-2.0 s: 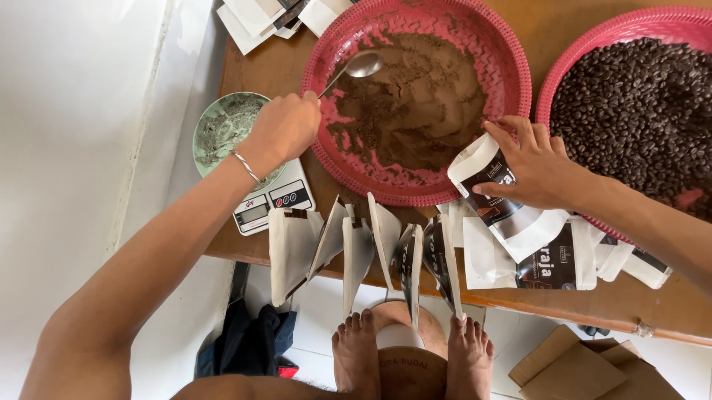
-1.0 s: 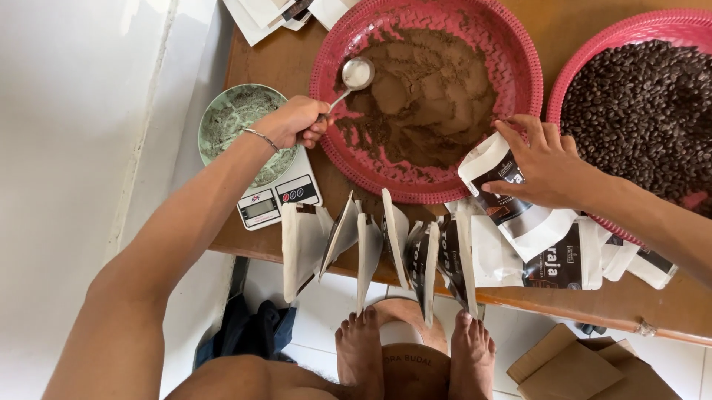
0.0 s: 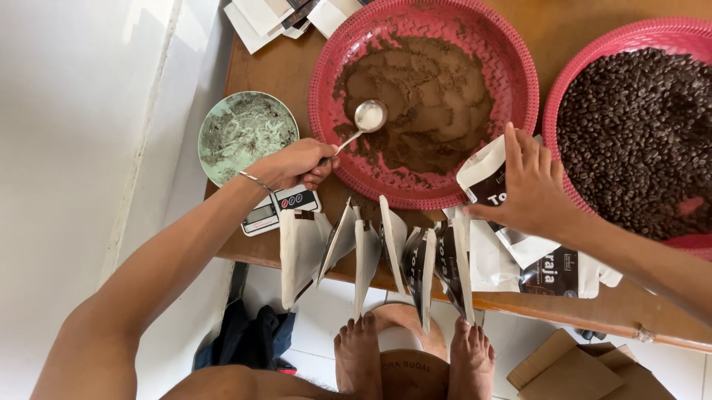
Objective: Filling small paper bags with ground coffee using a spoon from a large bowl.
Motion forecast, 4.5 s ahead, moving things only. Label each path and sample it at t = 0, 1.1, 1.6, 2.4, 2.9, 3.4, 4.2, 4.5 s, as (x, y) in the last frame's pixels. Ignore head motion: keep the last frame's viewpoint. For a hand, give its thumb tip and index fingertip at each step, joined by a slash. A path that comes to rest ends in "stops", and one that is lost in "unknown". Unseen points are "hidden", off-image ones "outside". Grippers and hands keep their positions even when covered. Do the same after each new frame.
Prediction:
metal spoon: (359, 131) (364, 96) (418, 65) (443, 84) (438, 86) (416, 92) (421, 73) (432, 70)
white and dark brown Toraja paper bag: (503, 200) (523, 185) (534, 182) (526, 183) (521, 181) (521, 178) (498, 143) (492, 139)
left hand: (336, 150)/(335, 165) (330, 114)/(332, 122) (390, 72)/(381, 82) (394, 81)/(432, 75) (403, 74)/(404, 92) (380, 78)/(382, 92) (380, 86)/(396, 94) (385, 95)/(405, 98)
right hand: (456, 213)/(508, 122) (488, 206)/(533, 117) (506, 204)/(552, 112) (500, 206)/(536, 117) (496, 204)/(529, 117) (496, 199)/(530, 112) (466, 172)/(518, 74) (461, 152)/(502, 79)

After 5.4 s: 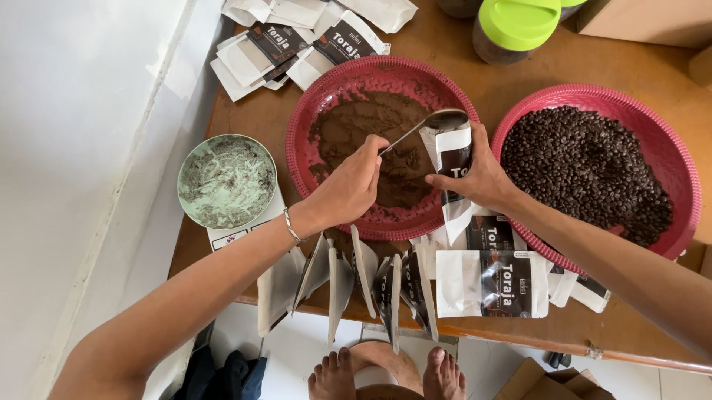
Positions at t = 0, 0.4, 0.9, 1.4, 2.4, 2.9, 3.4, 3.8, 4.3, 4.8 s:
metal spoon: (422, 126) (391, 99) (378, 106) (383, 117) (413, 120) (406, 125) (411, 119) (432, 119) (406, 132) (430, 125)
white and dark brown Toraja paper bag: (455, 174) (459, 173) (487, 154) (501, 138) (462, 133) (497, 138) (509, 159) (512, 168) (509, 168) (507, 164)
left hand: (374, 161)/(387, 153) (355, 146)/(364, 138) (342, 139)/(350, 134) (352, 138)/(357, 138) (378, 163)/(386, 154) (371, 146)/(377, 154) (385, 146)/(397, 141) (397, 143)/(413, 123) (364, 129)/(387, 125) (401, 141)/(414, 125)
right hand: (429, 182)/(459, 123) (433, 189)/(461, 127) (448, 181)/(508, 107) (471, 159)/(524, 80) (427, 157)/(481, 85) (458, 157)/(516, 85) (476, 182)/(524, 113) (477, 196)/(527, 121) (471, 198)/(519, 123) (471, 194)/(518, 120)

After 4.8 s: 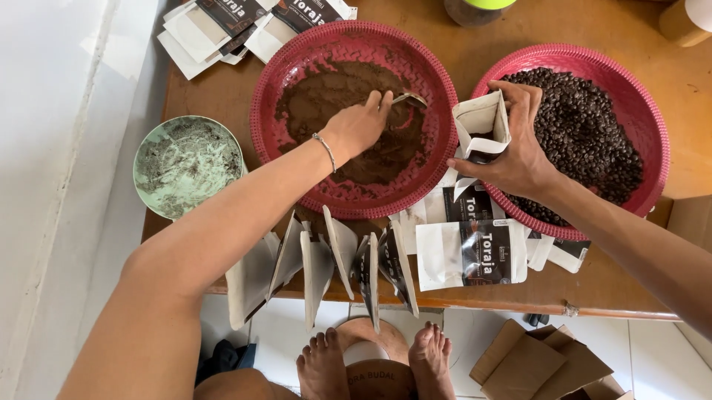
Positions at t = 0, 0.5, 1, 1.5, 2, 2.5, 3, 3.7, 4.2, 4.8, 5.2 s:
metal spoon: (402, 98) (390, 129) (393, 101) (400, 122) (369, 102) (406, 132) (360, 133) (400, 136) (359, 115) (396, 138) (353, 112)
left hand: (372, 116)/(386, 98) (351, 137)/(375, 125) (357, 114)/(377, 83) (361, 139)/(383, 122) (320, 118)/(351, 90) (363, 142)/(396, 123) (299, 122)/(346, 120) (357, 139)/(391, 127) (312, 110)/(349, 102) (354, 135)/(389, 129) (299, 102)/(344, 100)
right hand: (445, 168)/(490, 86) (446, 162)/(486, 81) (445, 158)/(484, 80) (441, 163)/(482, 78) (442, 159)/(477, 80) (442, 158)/(478, 80) (441, 159)/(477, 80) (443, 157)/(479, 80) (442, 157)/(479, 79) (444, 158)/(480, 80) (442, 157)/(473, 78)

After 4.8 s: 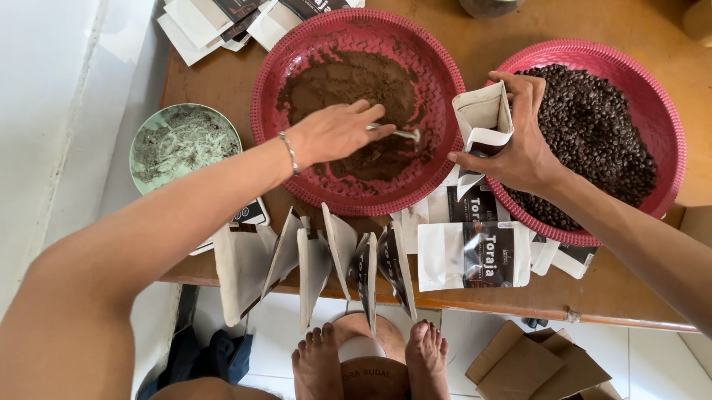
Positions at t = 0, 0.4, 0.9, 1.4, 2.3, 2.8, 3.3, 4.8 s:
metal spoon: (402, 133) (358, 105) (394, 155) (357, 127) (354, 118) (384, 160) (351, 130) (343, 138)
left hand: (359, 129)/(395, 124) (303, 92)/(350, 93) (341, 137)/(392, 144) (301, 106)/(354, 113) (296, 106)/(344, 106) (337, 138)/(378, 147) (304, 104)/(343, 115) (304, 132)/(311, 139)
right hand: (450, 157)/(492, 76) (448, 155)/(485, 74) (450, 153)/(487, 73) (450, 151)/(488, 70) (445, 151)/(482, 72) (444, 152)/(479, 71) (447, 152)/(483, 72) (444, 150)/(476, 69)

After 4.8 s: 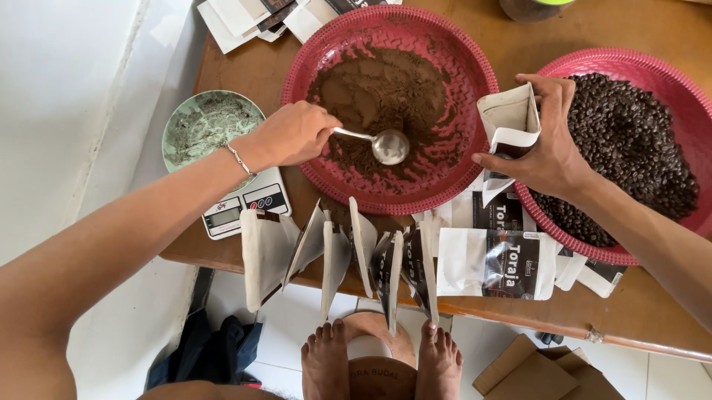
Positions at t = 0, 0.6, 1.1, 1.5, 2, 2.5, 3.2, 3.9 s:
metal spoon: (370, 139) (393, 119) (417, 124) (413, 98) (393, 86) (380, 107) (387, 120) (360, 131)
left hand: (332, 130)/(338, 138) (353, 118)/(352, 128) (388, 124)/(386, 131) (386, 92)/(386, 96) (371, 78)/(372, 78) (345, 108)/(342, 118) (355, 119)/(350, 140) (323, 127)/(330, 143)

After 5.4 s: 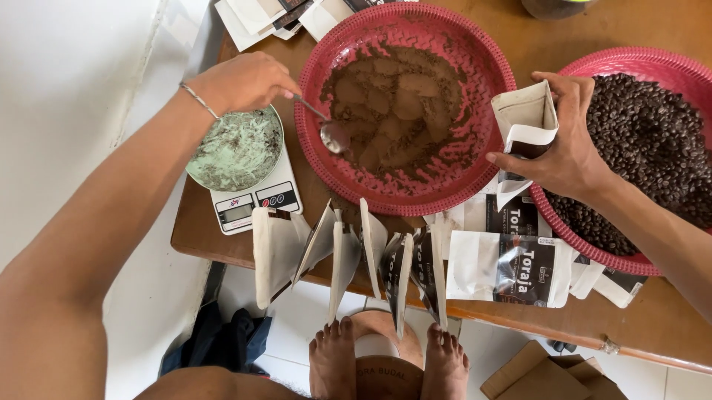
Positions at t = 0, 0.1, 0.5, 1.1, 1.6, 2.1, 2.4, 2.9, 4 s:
metal spoon: (322, 118) (326, 109) (321, 112) (374, 118) (339, 99) (347, 109) (360, 81) (389, 76) (385, 104)
white and dark brown Toraja paper bag: (524, 133) (523, 134) (526, 134) (519, 137) (520, 138) (518, 140) stops
left hand: (290, 95)/(299, 98) (290, 92)/(302, 91) (277, 73)/(300, 86) (335, 104)/(342, 107) (299, 87)/(303, 99) (309, 110)/(314, 123) (329, 81)/(333, 94) (358, 81)/(365, 89) (350, 106)/(360, 126)
right hand: (492, 160)/(536, 75) (491, 160)/(534, 75) (492, 162)/(538, 78) (487, 163)/(530, 81) (489, 166)/(531, 82) (487, 167)/(527, 84) stops

